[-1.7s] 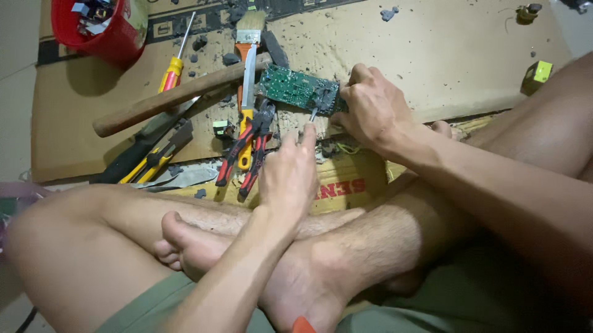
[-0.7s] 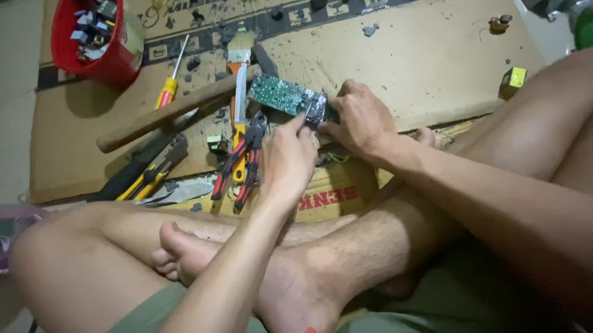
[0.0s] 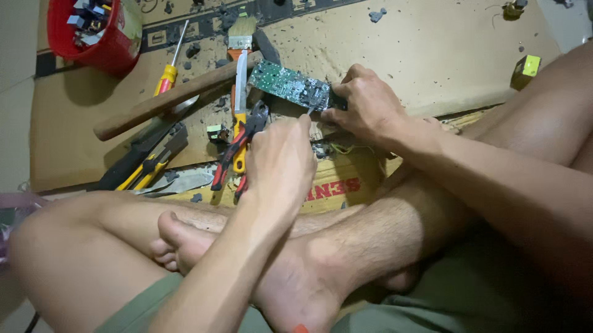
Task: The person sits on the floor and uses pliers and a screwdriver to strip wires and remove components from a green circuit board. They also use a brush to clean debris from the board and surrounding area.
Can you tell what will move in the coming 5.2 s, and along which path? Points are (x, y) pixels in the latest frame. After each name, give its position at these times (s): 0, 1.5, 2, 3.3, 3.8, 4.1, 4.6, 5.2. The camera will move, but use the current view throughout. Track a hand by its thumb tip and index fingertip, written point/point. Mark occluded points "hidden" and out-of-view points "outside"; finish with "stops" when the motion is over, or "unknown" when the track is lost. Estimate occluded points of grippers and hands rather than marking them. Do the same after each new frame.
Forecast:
green circuit board: (294, 88) (294, 85) (292, 90) (338, 102) (321, 97) (315, 102) stops
small amber-handled screwdriver: (308, 115) (293, 135) (302, 138) (278, 124) (299, 127) (307, 119) (305, 119) (310, 108)
left hand: (295, 148)/(304, 131) (291, 146)/(292, 128) (301, 146)/(303, 148) (274, 135)/(277, 126) (294, 140)/(299, 136) (303, 135)/(312, 137) (294, 130)/(300, 120) (307, 131)/(310, 113)
right hand: (328, 114)/(336, 97) (316, 106)/(331, 94) (323, 84)/(324, 85) (311, 117)/(308, 124) (326, 121)/(333, 100) (324, 120)/(325, 91) stops

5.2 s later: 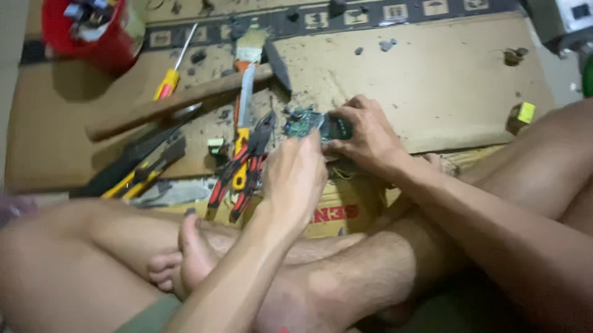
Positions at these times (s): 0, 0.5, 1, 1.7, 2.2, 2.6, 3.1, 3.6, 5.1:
green circuit board: (318, 126) (322, 128) (320, 129) (317, 132) (310, 131) (314, 135) (321, 138) (327, 149) (342, 142)
small amber-handled screwdriver: (315, 131) hidden hidden (308, 159) (311, 160) (309, 162) (289, 185) (282, 184) (282, 184)
red and black pliers: (243, 165) (243, 165) (243, 165) (243, 165) (243, 165) (243, 165) (243, 165) (256, 148) (286, 154)
left hand: (313, 157)/(316, 138) (317, 159)/(319, 147) (313, 161)/(317, 150) (301, 167)/(311, 159) (308, 172)/(317, 170) (302, 176)/(312, 169) (278, 179)/(282, 176) (248, 182)/(232, 151) (283, 172)/(271, 149)
right hand: (327, 145)/(330, 115) (332, 147)/(330, 120) (345, 153)/(350, 120) (339, 149)/(344, 124) (332, 143)/(334, 138) (338, 134)/(345, 132) (344, 147)/(357, 119) (324, 148)/(343, 136) (356, 116)/(328, 148)

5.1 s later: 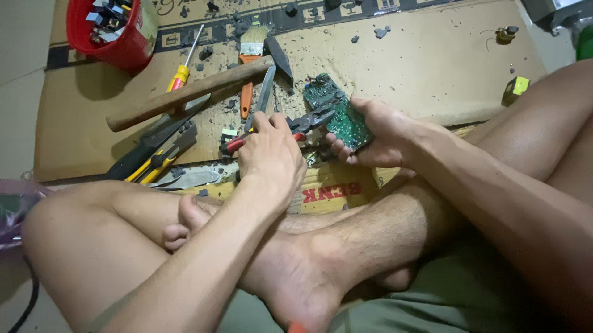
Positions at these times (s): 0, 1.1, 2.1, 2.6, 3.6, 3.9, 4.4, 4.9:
green circuit board: (339, 113) (338, 116) (320, 101) stops
red and black pliers: (287, 131) (306, 133) (308, 136) (308, 138) (297, 146) (294, 172) (283, 164) (283, 164)
small black transformer with pale green top: (229, 138) (229, 138) (229, 138) (229, 138) (229, 138) (229, 138) (223, 123) (306, 128)
left hand: (285, 151)/(274, 130) (309, 153)/(296, 160) (325, 134)/(319, 151) (327, 158)/(310, 177) (276, 161)/(277, 157) (290, 181)/(280, 165) (233, 131)/(233, 123) (305, 132)/(297, 124)
right hand: (354, 98)/(328, 128) (349, 101)/(330, 131) (356, 77)/(362, 99) (334, 104)/(331, 104) (330, 116)/(328, 109) (340, 114)/(327, 111) (345, 92)/(337, 101) (334, 122)/(315, 123)

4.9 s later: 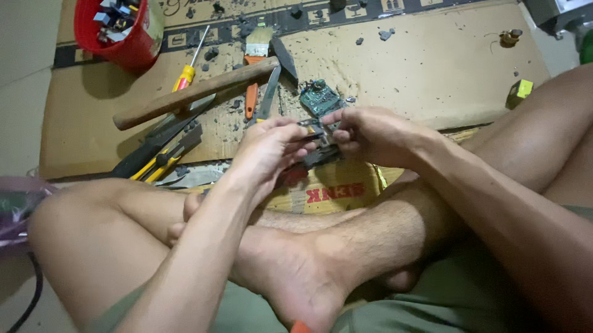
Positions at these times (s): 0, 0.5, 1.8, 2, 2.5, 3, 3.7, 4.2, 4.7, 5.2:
green circuit board: (323, 102) (323, 102) (323, 102) (323, 102) (323, 102) (331, 97) (337, 114) (340, 94) (343, 101) (354, 84)
red and black pliers: (304, 166) (304, 166) (304, 166) (304, 166) (304, 166) (304, 166) (304, 157) (284, 158) (268, 96) (224, 77)
small black transformer with pale green top: (310, 130) hidden (270, 114) (268, 113) hidden hidden hidden hidden hidden hidden
left hand: (309, 134)/(300, 125) (298, 132)/(294, 131) (269, 115)/(272, 117) (268, 116)/(272, 117) (215, 90)/(223, 97) (193, 75)/(201, 88) (275, 182)/(264, 153) (259, 176)/(253, 160) (246, 130)/(238, 125) (213, 102)/(197, 101)
right hand: (338, 124)/(318, 125) (336, 97)/(337, 119) (269, 115)/(265, 111) (267, 111)/(266, 114) (313, 98)/(314, 99) (338, 115)/(358, 102) (342, 116)/(347, 121) (341, 92)/(359, 104) (341, 98)/(357, 112) (343, 105)/(367, 105)

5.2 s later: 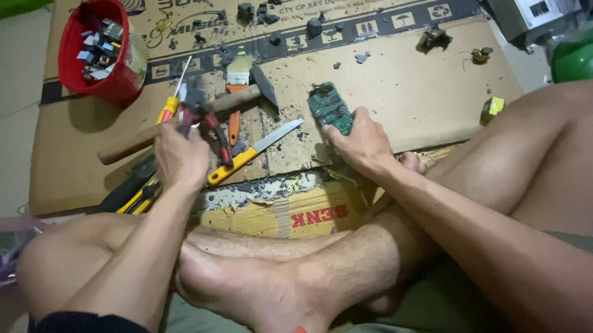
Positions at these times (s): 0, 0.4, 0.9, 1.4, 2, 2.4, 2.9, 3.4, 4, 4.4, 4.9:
green circuit board: (332, 111) (325, 111) (325, 111) (328, 113) (328, 113) (328, 113) (335, 126) (367, 101) (348, 97) stops
red and black pliers: (199, 122) (161, 135) (119, 135) (130, 181) (121, 190) (109, 202) stops
yellow-handled knife: (255, 150) (255, 150) (255, 150) (255, 150) (255, 150) (255, 150) (252, 148) (310, 130) (345, 119) (354, 120) (343, 128)
orange-handled paintbrush: (237, 93) (237, 93) (237, 93) (237, 93) (237, 93) (234, 92) (233, 97) (211, 100) (237, 127) (216, 99) (201, 101)
wooden-handled hammer: (185, 122) (185, 122) (199, 112) (189, 134) (88, 134) stops
yellow and red screwdriver: (172, 101) (172, 101) (172, 101) (172, 101) (164, 95) (137, 109) stops
left hand: (196, 135)/(181, 134) (161, 153)/(157, 158) (195, 131)/(173, 111) (176, 167)/(158, 154) (172, 128)/(154, 107) (241, 124)/(225, 122) (233, 138)/(226, 138) (210, 117)/(200, 112) (239, 122)/(239, 124) (224, 103)/(226, 94) (201, 108)/(209, 106)
right hand: (322, 132)/(347, 128) (331, 128)/(355, 119) (336, 136)/(354, 120) (337, 138)/(354, 117) (334, 140)/(354, 120) (333, 139)/(352, 119) (263, 178)/(237, 154) (312, 138)/(312, 131) (335, 129)/(350, 124) (345, 126)/(352, 116) (340, 136)/(347, 129)

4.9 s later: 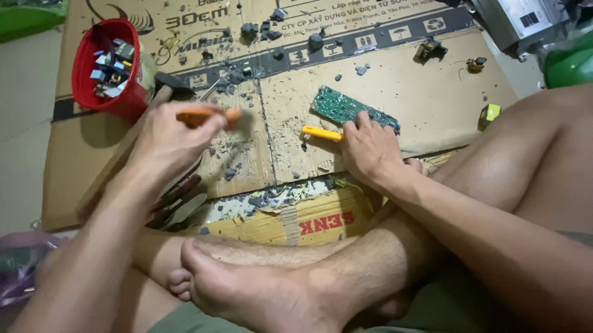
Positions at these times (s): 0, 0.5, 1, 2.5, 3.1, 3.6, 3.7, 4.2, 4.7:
green circuit board: (352, 111) (352, 111) (352, 111) (352, 111) (352, 111) (352, 111) (352, 111) (347, 103) (298, 162)
yellow-handled knife: (347, 138) (346, 138) (354, 119) (350, 133) (348, 139) (314, 156) (309, 168) (275, 162) (281, 162)
orange-handled paintbrush: (215, 116) (215, 141) (284, 135) (219, 156) (198, 122) (200, 140) (208, 151) stops
left hand: (216, 122)/(223, 119) (217, 147)/(224, 142) (283, 146)/(286, 141) (220, 159)/(226, 157) (201, 131)/(205, 132) (223, 183)/(222, 143) (265, 187)/(272, 147) (267, 180)/(274, 173) (273, 169)/(281, 174)
right hand: (345, 146)/(351, 139) (349, 142)/(352, 139) (350, 126)/(356, 130) (346, 142)/(352, 139) (343, 145)/(347, 143) (314, 160)/(317, 159) (312, 172)/(308, 166) (362, 123)/(375, 100) (331, 172)/(306, 145)

